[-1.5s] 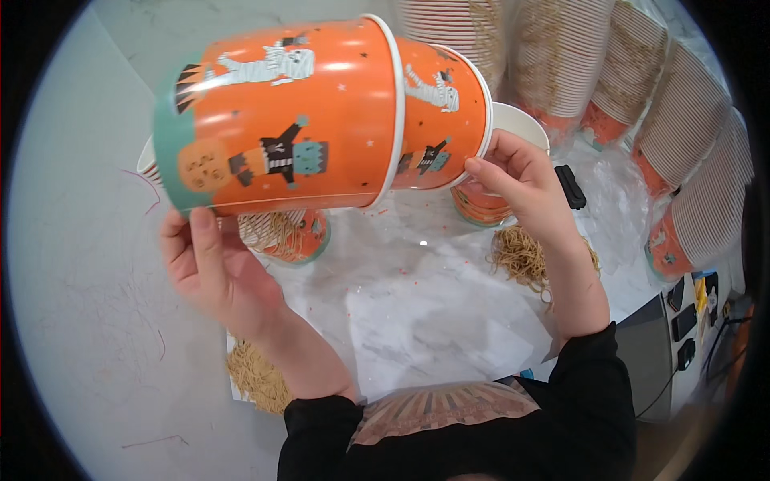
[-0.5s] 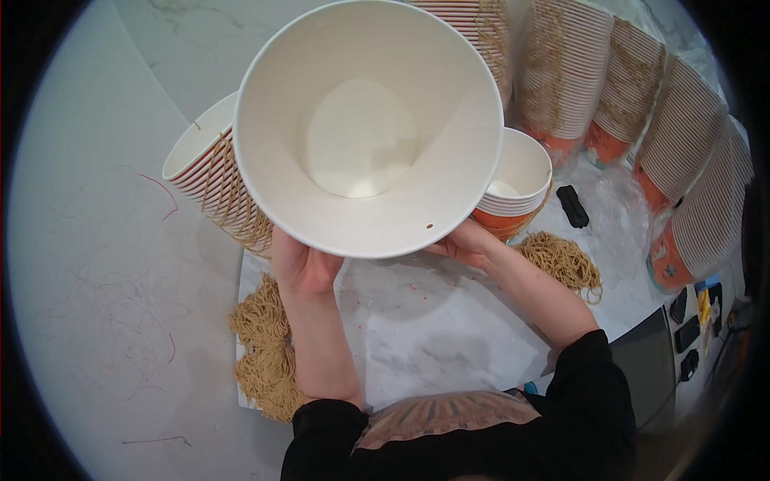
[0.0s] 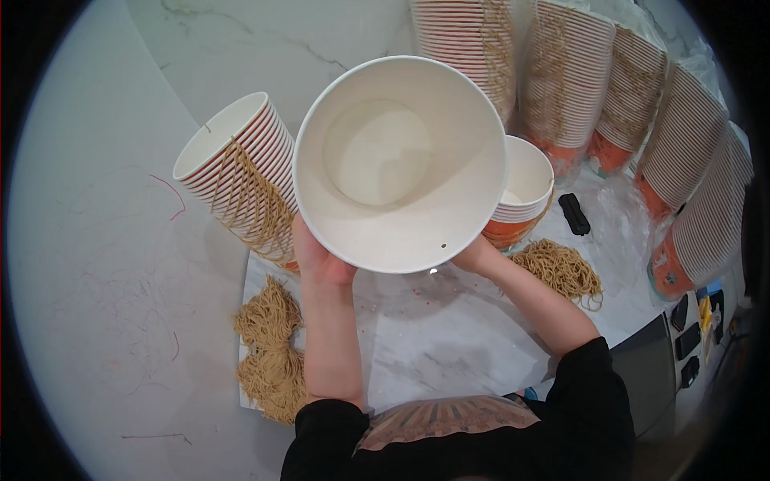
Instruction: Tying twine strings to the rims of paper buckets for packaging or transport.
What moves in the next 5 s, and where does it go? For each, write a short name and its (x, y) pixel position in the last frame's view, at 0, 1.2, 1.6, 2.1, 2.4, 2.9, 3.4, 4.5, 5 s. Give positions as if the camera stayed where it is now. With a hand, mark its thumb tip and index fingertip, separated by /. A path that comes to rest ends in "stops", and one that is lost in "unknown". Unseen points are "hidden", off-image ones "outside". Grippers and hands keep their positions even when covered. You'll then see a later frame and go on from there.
orange paper bucket: (397, 165) (425, 301) (431, 289) (415, 299) stops
piece of tan twine: hidden hidden hidden hidden hidden hidden (502, 238) (468, 222) (451, 244)
left hand: (304, 201)/(330, 171) (400, 269)/(412, 244) (380, 253)/(389, 239) (377, 249)/(377, 241) (380, 248)/(380, 239) (384, 257)/(384, 240) (453, 265)/(460, 226) (380, 222)/(388, 229) (434, 240)/(434, 254)
right hand: (425, 240)/(423, 201) (474, 313)/(458, 289) (497, 261)/(499, 250) (504, 267)/(506, 265) (519, 272)/(521, 267) (533, 272)/(529, 266) (515, 238)/(508, 224) (581, 199)/(585, 190) (443, 256)/(443, 233)

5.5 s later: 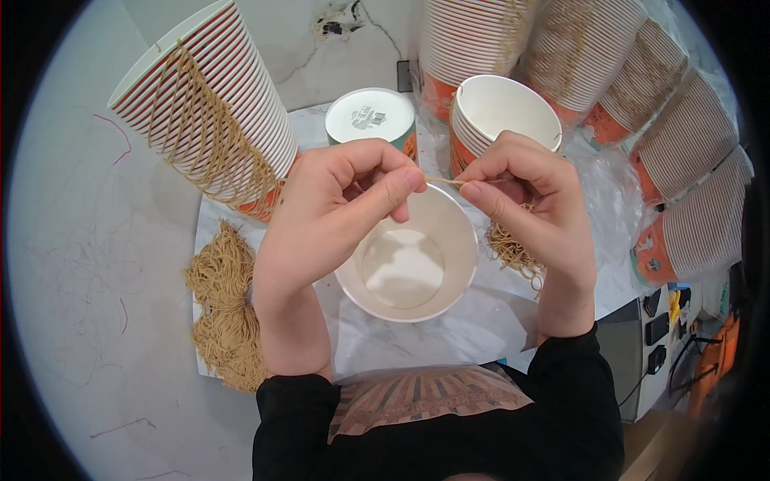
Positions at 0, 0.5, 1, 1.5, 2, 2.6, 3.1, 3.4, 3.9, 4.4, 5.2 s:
orange paper bucket: (405, 256) (405, 256) (405, 256) (405, 256) (405, 256) (405, 256) (400, 221) (433, 224) (456, 193) (454, 179) (454, 190)
piece of tan twine: (445, 182) (456, 181) (453, 185) (458, 188) (464, 185) (482, 167) (506, 145) (489, 157) (475, 154) (471, 141) (474, 146)
left hand: (417, 177)/(421, 184) (438, 187)/(433, 185) (441, 178)/(437, 196) (443, 176)/(437, 203) (445, 169)/(440, 202) (476, 185)/(466, 217) (469, 265)/(457, 248) (428, 218)/(424, 187) (444, 209)/(449, 132) (455, 221)/(453, 128) (442, 162)/(464, 133)
right hand: (469, 190)/(467, 183) (473, 189)/(471, 187) (464, 189)/(466, 181) (459, 197)/(461, 184) (462, 192)/(466, 187) (492, 165)/(493, 163) (518, 143)/(520, 145) (503, 157)/(506, 152) (485, 153)/(490, 145) (488, 148)/(493, 138) (495, 158)/(491, 147)

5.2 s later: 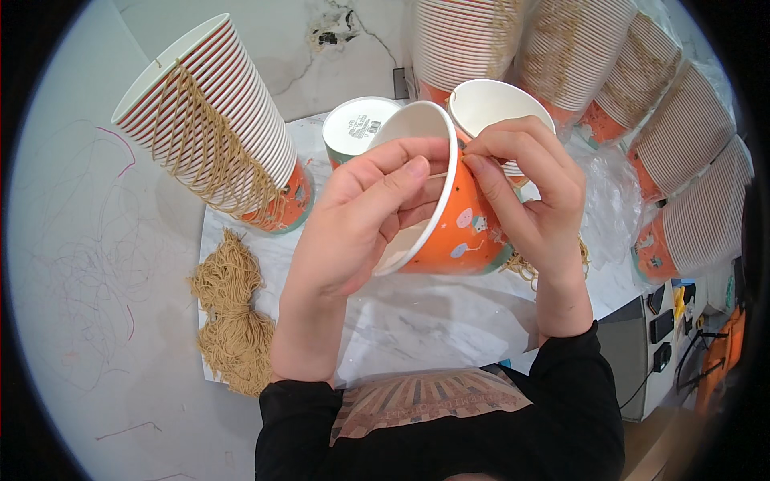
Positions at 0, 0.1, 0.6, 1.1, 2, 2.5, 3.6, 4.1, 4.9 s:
orange paper bucket: (443, 196) (443, 201) (435, 211) (409, 236) (419, 296) (446, 302) (455, 298) (449, 290) (439, 290)
piece of tan twine: (462, 152) (462, 151) (447, 166) (435, 184) (410, 207) (414, 229) (413, 234) (400, 222) (388, 230)
left hand: (429, 169)/(453, 140) (428, 166)/(453, 146) (436, 172)/(447, 164) (416, 186)/(411, 177) (393, 209)/(384, 208) (402, 217)/(403, 201) (390, 214)/(399, 169) (395, 227)/(395, 216) (376, 231)/(369, 221)
right hand: (484, 162)/(479, 152) (477, 161)/(481, 151) (465, 175)/(466, 165) (454, 188)/(446, 177) (419, 207)/(415, 208) (426, 237)/(429, 233) (427, 240)/(427, 236) (418, 231)/(417, 224) (407, 228)/(407, 223)

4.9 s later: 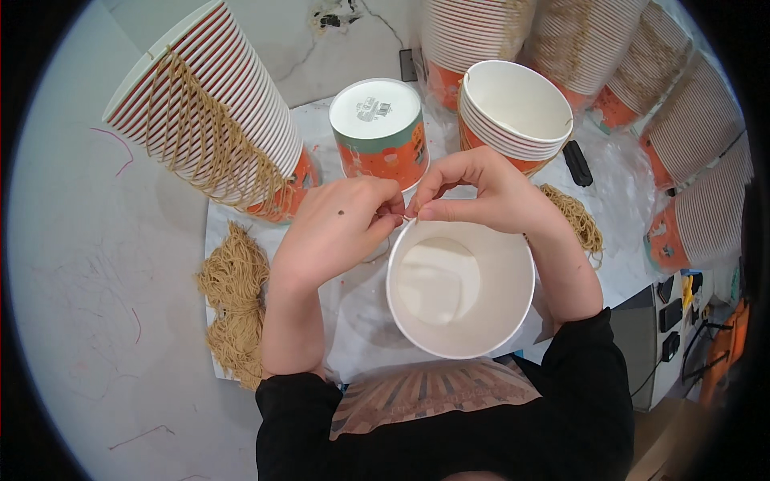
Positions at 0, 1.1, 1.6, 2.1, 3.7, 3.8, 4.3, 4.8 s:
piece of tan twine: (403, 219) (422, 198) (428, 203) (420, 185) (425, 200) (425, 201) (425, 196) (422, 195)
left hand: (390, 221)/(382, 210) (406, 188)/(399, 185) (420, 194)/(412, 194) (415, 202)/(413, 188) (420, 188)/(417, 195) (419, 188)/(418, 192) (420, 191)/(420, 184) (417, 190)/(417, 180)
right hand: (424, 217)/(424, 212) (439, 191)/(442, 189) (438, 198)/(437, 194) (444, 199)/(438, 187) (432, 197)/(436, 190) stops

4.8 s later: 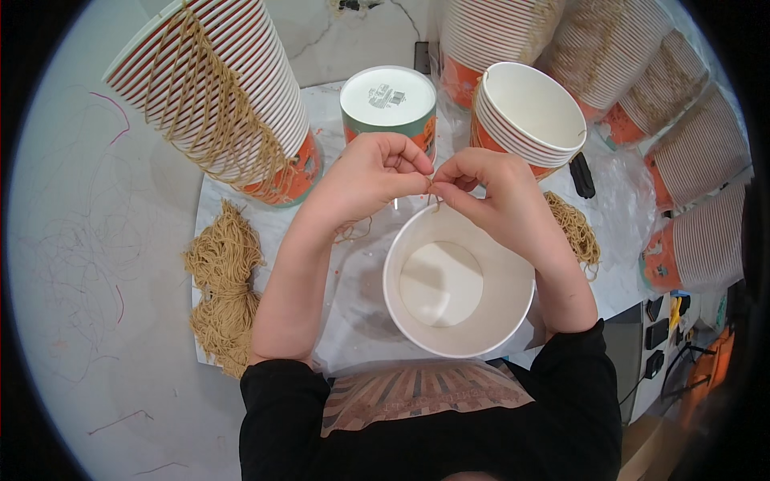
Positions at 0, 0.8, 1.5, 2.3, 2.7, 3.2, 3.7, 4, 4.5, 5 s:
orange paper bucket: (457, 280) (453, 263) (444, 254) (439, 257) stops
piece of tan twine: (431, 189) (439, 176) (448, 155) (452, 158) (447, 157) (443, 165) (443, 164) (445, 164) (449, 167) (442, 169)
left hand: (425, 184)/(426, 173) (432, 168)/(433, 164) (436, 150)/(437, 144) (439, 151)/(441, 143) (438, 150)/(438, 141) (436, 157)/(432, 150) stops
right hand: (441, 192)/(446, 184) (452, 181)/(456, 169) (458, 151)/(455, 149) (456, 148)/(451, 146) (454, 149)/(454, 148) (451, 162)/(449, 158) (448, 156)/(444, 158) (452, 154)/(447, 157) (453, 153)/(450, 161) (447, 159)/(441, 161)

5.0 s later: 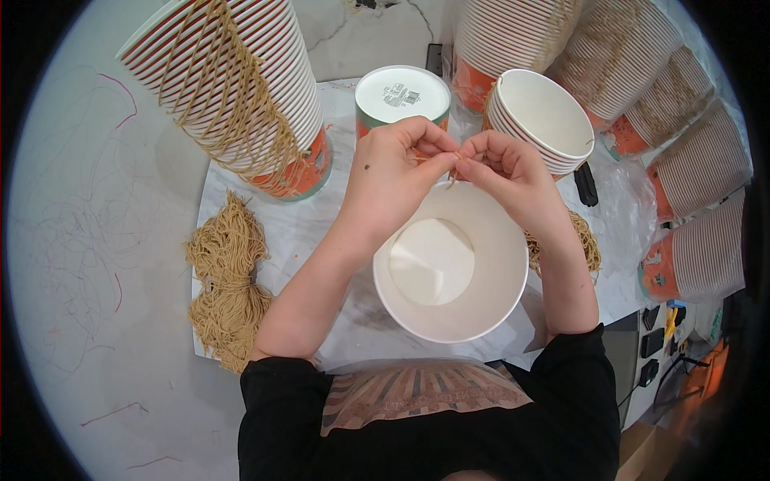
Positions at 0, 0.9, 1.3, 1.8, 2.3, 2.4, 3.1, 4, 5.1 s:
orange paper bucket: (449, 261) (448, 259) (445, 263) (445, 265) (444, 265) (445, 264) (442, 265) (442, 269) (442, 283)
piece of tan twine: (455, 170) (452, 167) (448, 169) (447, 172) (446, 173) (448, 171) (442, 170) (437, 173) (435, 198)
left hand: (451, 157)/(448, 150) (439, 159)/(440, 160) (439, 155)/(435, 145) (443, 159)/(436, 151) (431, 173)/(431, 169) (432, 177)/(431, 172) (437, 168)/(432, 171) (428, 161)/(425, 165) (426, 189)/(420, 187)
right hand: (461, 160)/(454, 162) (458, 156)/(452, 161) (453, 163)/(449, 168) (454, 164)/(449, 170) (453, 158)/(446, 169) (454, 160)/(447, 168) (439, 184)/(445, 171) (446, 178)/(447, 178) (451, 202)/(455, 198)

